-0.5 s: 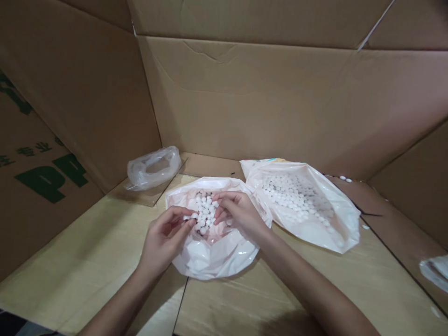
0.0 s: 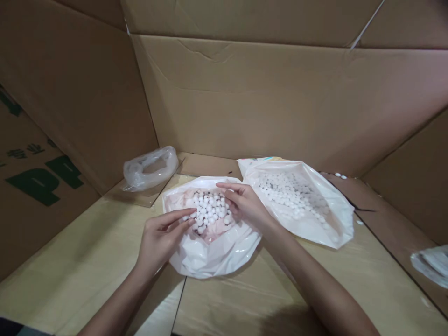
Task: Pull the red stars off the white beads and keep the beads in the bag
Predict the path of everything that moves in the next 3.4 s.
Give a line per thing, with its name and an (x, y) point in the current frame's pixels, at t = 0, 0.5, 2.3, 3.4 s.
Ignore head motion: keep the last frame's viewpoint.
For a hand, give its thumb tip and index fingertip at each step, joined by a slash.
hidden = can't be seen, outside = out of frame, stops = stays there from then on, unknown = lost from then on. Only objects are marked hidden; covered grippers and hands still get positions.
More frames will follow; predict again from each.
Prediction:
white plastic bag of white beads with red stars: (214, 227) (214, 227) (214, 227) (194, 218)
left hand: (193, 220)/(195, 213) (192, 221)/(202, 218) (167, 207)/(170, 203) (160, 212)/(163, 201)
right hand: (221, 190)/(214, 187) (264, 180)/(262, 182) (336, 227)/(332, 197) (212, 211)/(207, 208)

